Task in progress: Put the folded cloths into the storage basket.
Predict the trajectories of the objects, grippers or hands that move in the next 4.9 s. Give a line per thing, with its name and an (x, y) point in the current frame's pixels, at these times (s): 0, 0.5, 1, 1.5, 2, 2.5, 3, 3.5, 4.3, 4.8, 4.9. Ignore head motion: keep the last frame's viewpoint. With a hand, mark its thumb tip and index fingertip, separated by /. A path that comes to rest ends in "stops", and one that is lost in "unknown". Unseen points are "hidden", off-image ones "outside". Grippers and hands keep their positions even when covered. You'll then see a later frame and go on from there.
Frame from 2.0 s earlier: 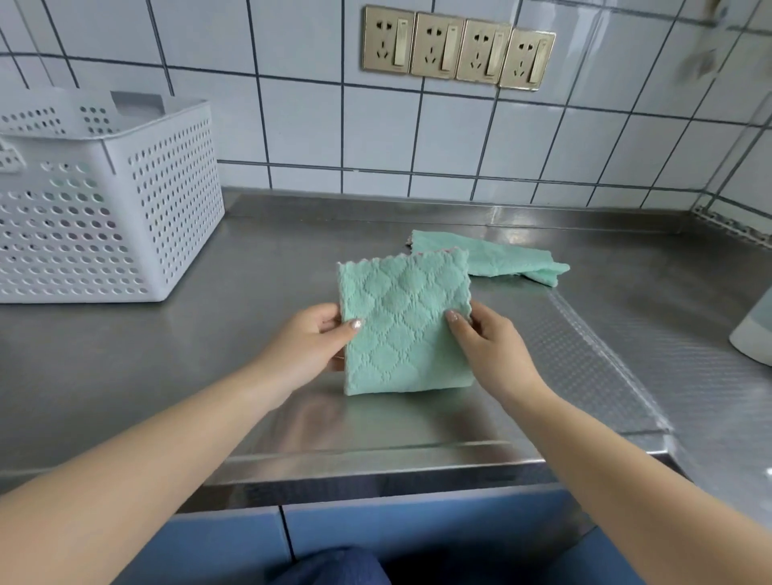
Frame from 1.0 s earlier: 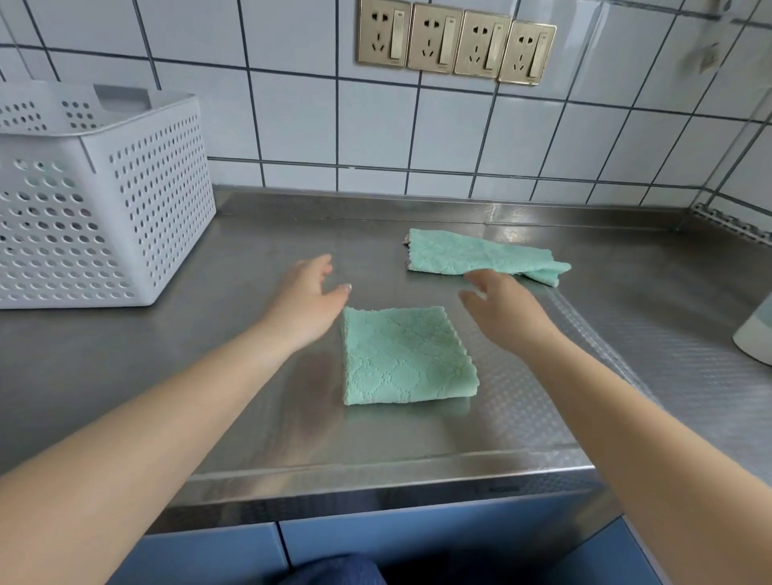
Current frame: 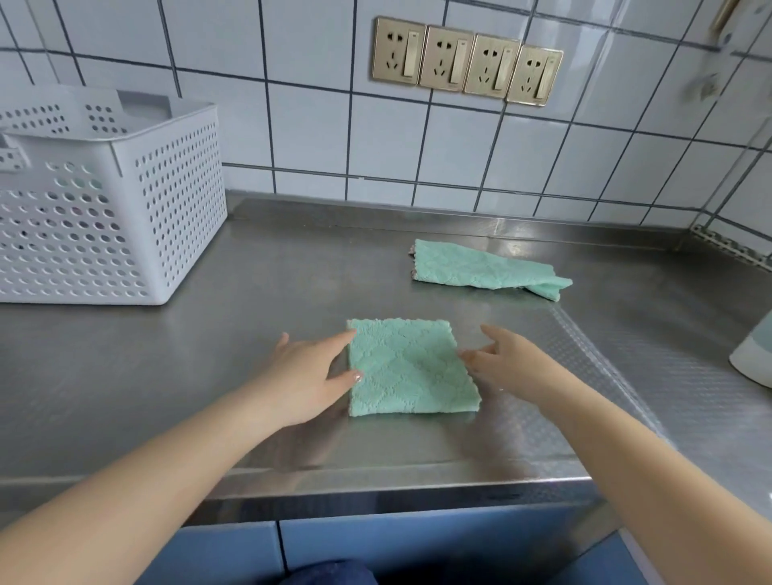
green folded cloth: (409, 367) (364, 371) (110, 363) (60, 393) (124, 376) stops
pink and green two-sided cloth: (487, 269) (487, 269) (487, 269) (487, 269) (487, 269) (487, 269) (489, 260) (495, 251) (493, 230) (446, 154) (447, 178)
left hand: (360, 364)/(354, 317) (332, 353)/(327, 320) (91, 343)/(101, 303) (52, 372)/(63, 334) (268, 291)/(276, 270) (415, 285)/(428, 287) (457, 273)/(470, 257) (455, 230)/(460, 230) (411, 108)/(415, 116) (346, 62)/(358, 67) (348, 128)/(355, 135)
right hand: (454, 347)/(481, 319) (410, 369)/(403, 347) (195, 351)/(195, 332) (160, 386)/(164, 366) (374, 304)/(370, 291) (503, 300)/(494, 301) (521, 286)/(516, 272) (533, 241)/(531, 242) (599, 120)/(563, 122) (565, 110)/(559, 115) (560, 175)/(552, 172)

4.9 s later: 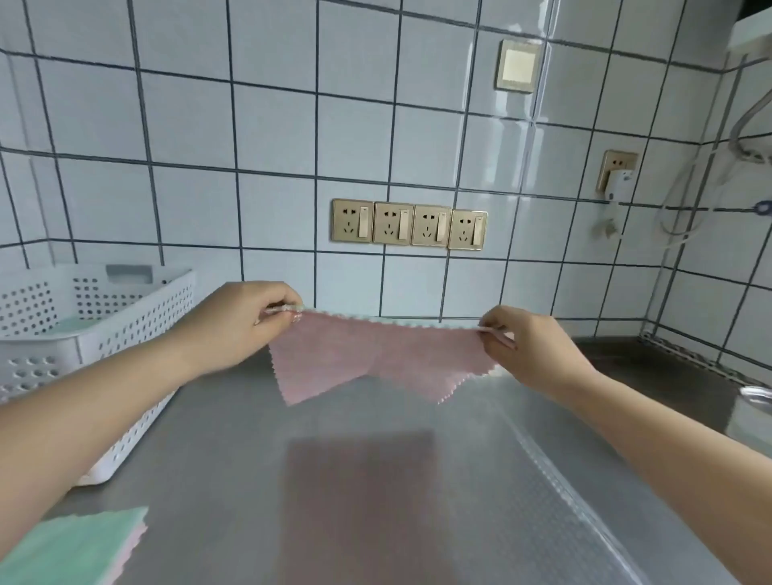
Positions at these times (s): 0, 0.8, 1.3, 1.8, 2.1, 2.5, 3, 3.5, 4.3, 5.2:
pink and green two-sided cloth: (380, 352) outside (380, 580) outside outside outside (370, 584) outside outside (356, 565)
left hand: (293, 312)/(301, 316) (268, 580)/outside (284, 508)/(264, 521) (323, 498)/(314, 486) (364, 570)/(382, 514) (332, 580)/(324, 500) outside outside outside (302, 527)/(295, 474)
right hand: (486, 334)/(479, 330) (490, 557)/outside (463, 502)/(476, 514) (436, 491)/(442, 461) (375, 547)/(370, 505) (410, 563)/(442, 503) (401, 545)/(376, 535) (416, 548)/(391, 557) outside (399, 518)/(416, 552)

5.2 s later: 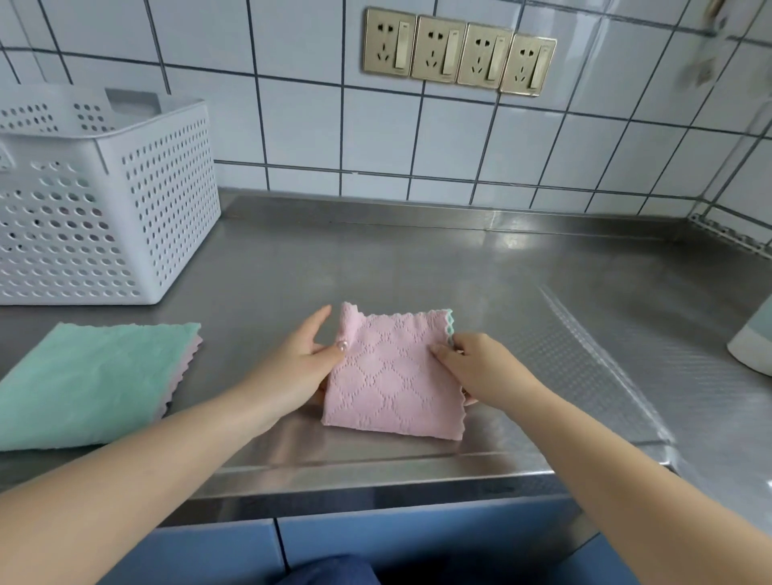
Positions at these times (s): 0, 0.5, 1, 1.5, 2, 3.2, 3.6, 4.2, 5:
green folded cloth: (94, 381) (94, 381) (94, 381) (94, 381) (94, 381) (94, 381) (94, 381) (94, 381) (89, 430)
pink and green two-sided cloth: (394, 374) (393, 378) (386, 377) (386, 377) (382, 376) (82, 377) (63, 384) (63, 384) (95, 375)
left hand: (347, 340)/(336, 301) (350, 360)/(360, 346) (380, 361)/(397, 327) (379, 370)/(362, 324) (349, 364)/(360, 356) (30, 356)/(60, 322) (20, 332)/(46, 300) (75, 358)/(77, 319) (48, 349)/(79, 322)
right hand: (435, 343)/(449, 369) (432, 355)/(437, 359) (392, 358)/(387, 336) (389, 365)/(415, 331) (410, 386)/(412, 346) (155, 355)/(167, 326) (129, 332)/(167, 282) (107, 363)/(159, 322) (147, 350)/(180, 320)

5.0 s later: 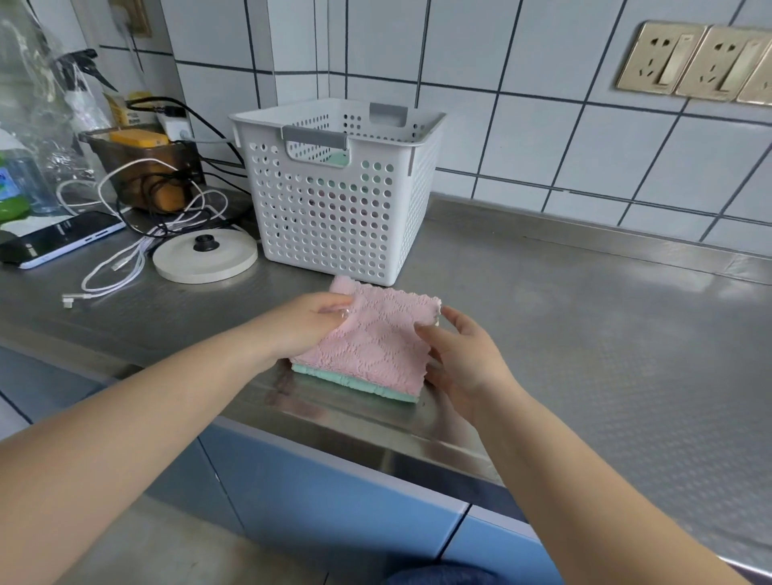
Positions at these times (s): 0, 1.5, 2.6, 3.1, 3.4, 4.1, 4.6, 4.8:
green folded cloth: (358, 380) (617, 155) (347, 168) (353, 181) stops
pink and green two-sided cloth: (374, 338) (622, 96) (363, 138) (361, 147) (350, 148) stops
left hand: (348, 308)/(360, 292) (573, 105)/(577, 82) (348, 124)/(352, 124) (343, 146)/(346, 145) (366, 138)/(376, 130) (357, 140)/(358, 143) (336, 209)/(333, 221) (336, 206)/(343, 217)
right hand: (415, 328)/(428, 307) (647, 111)/(635, 98) (389, 145)/(386, 149) (385, 149)/(385, 154) (377, 147)/(379, 141) (381, 152)/(396, 162) (377, 153)/(377, 188) (376, 153)/(363, 184)

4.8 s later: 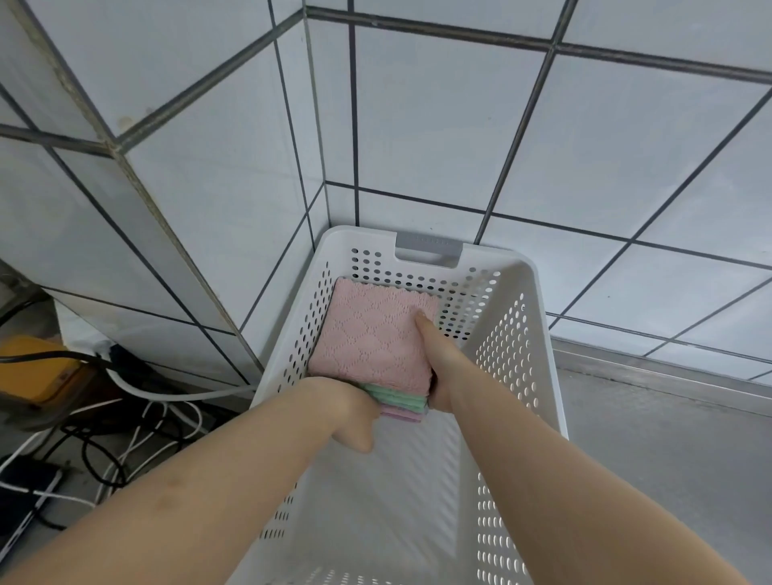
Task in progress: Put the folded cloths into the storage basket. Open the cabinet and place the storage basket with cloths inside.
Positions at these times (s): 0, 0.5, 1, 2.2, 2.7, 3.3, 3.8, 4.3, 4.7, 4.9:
left hand: (365, 436)/(371, 411) (364, 434)/(376, 407) (425, 415)/(442, 385) outside unknown
right hand: (413, 310)/(392, 343) (411, 303)/(423, 331) (473, 353)/(473, 325) outside unknown

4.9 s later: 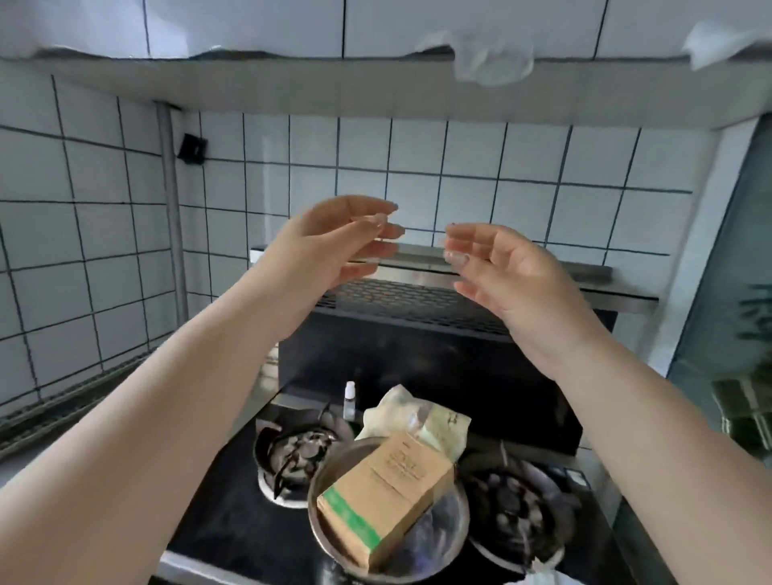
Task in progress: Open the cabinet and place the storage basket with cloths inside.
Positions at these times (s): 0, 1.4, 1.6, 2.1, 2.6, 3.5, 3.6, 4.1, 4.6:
blue cabinet door: (473, 22) outside outside outside outside outside outside hidden hidden
left hand: (382, 218)/(400, 209) (471, 27)/(475, 18) (450, 5)/outside outside outside (145, 184)/(145, 163) (117, 233)/(116, 209) unknown
right hand: (445, 250)/(441, 228) (479, 70)/(477, 30) (457, 66)/(448, 21) outside (222, 8)/outside (198, 173)/(205, 131) (168, 212)/(170, 170) unknown

